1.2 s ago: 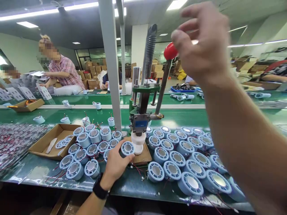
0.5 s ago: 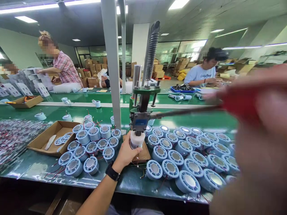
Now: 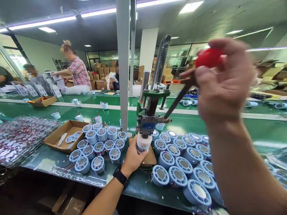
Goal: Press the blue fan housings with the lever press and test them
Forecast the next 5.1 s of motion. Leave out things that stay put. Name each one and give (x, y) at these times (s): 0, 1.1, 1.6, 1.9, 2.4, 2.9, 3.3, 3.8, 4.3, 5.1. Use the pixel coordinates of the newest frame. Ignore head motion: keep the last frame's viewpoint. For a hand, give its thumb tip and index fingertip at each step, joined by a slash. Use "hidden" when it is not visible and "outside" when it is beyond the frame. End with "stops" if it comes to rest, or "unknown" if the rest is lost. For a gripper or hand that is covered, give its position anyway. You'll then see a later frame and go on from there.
press lever with red knob: hidden (184, 57) (184, 57) (184, 57) (184, 57) (184, 57) (184, 57) (184, 57) (184, 57) (197, 58)
blue fan housing: (142, 149) (162, 160) (279, 160) hidden hidden hidden hidden hidden hidden hidden
blue fan housing: hidden (173, 123) (173, 123) (173, 123) (180, 125) (132, 177) (132, 178) (132, 179) (132, 164) (142, 148)
blue slotted ring cover: hidden hidden hidden hidden (129, 178) (117, 174) (132, 178) (132, 178) (132, 162) hidden

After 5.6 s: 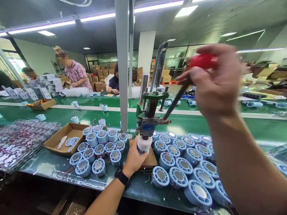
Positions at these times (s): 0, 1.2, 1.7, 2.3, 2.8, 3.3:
press lever with red knob: (203, 63) (181, 61) stops
blue fan housing: (143, 150) (256, 149) hidden hidden hidden hidden
blue fan housing: (135, 125) (135, 125) (151, 128) (179, 134) (133, 181) (133, 183)
blue slotted ring cover: hidden hidden hidden (129, 181) (112, 179) (133, 178)
right hand: (191, 73)/(194, 52) (240, 149)/(245, 137) unknown

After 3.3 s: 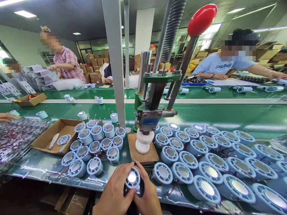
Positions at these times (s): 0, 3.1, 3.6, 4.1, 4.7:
blue fan housing: (132, 179) (243, 150) hidden hidden hidden
blue fan housing: (132, 117) (132, 117) (132, 117) (130, 144) (129, 176)
blue slotted ring cover: (132, 177) (234, 146) hidden hidden hidden
blue slotted ring cover: hidden hidden hidden (127, 177) (111, 176)
right hand: (134, 185)/(136, 164) (221, 149)/(234, 134) (230, 121)/(234, 116) unknown

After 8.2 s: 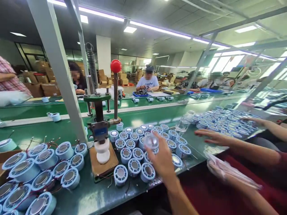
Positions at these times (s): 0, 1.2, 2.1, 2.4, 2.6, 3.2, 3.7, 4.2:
press lever with red knob: (116, 66) (116, 66) (116, 66) (116, 66) (116, 66) (116, 66) (123, 71) hidden
blue fan housing: (120, 126) (126, 118) (93, 194) (92, 196) (92, 196) (87, 168) (99, 157) (100, 157)
blue slotted ring cover: hidden (90, 195) (94, 193) (93, 194) (93, 195) (90, 164) hidden hidden
right hand: (147, 144)/(150, 132) (128, 120)/(128, 115) (96, 203)/(96, 177) (94, 204)/(99, 175) (93, 205)/(93, 179) (115, 63)/(116, 54) (119, 61)/(108, 65) unknown

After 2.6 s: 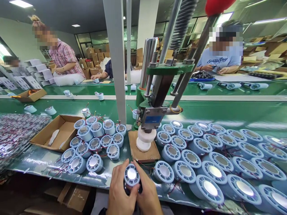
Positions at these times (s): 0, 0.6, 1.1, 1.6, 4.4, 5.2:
press lever with red knob: (219, 4) (219, 4) (234, 2) hidden outside outside
blue fan housing: (132, 176) (131, 152) (144, 145) (144, 146) hidden hidden
blue fan housing: (135, 114) hidden hidden hidden (143, 196) (130, 175)
blue slotted ring cover: (132, 174) (131, 147) hidden hidden hidden hidden
left hand: (131, 181)/(128, 161) (135, 156)/(131, 141) (150, 146)/(144, 130) (149, 146)/(140, 127) (121, 187)/(129, 168) (127, 181)/(130, 160)
right hand: (131, 182)/(132, 160) outside outside unknown

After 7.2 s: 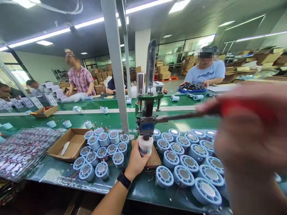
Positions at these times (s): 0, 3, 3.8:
blue slotted ring cover: hidden (131, 185) (135, 179)
left hand: (149, 154)/(144, 138) (129, 190)/(129, 167) (133, 186)/(133, 164)

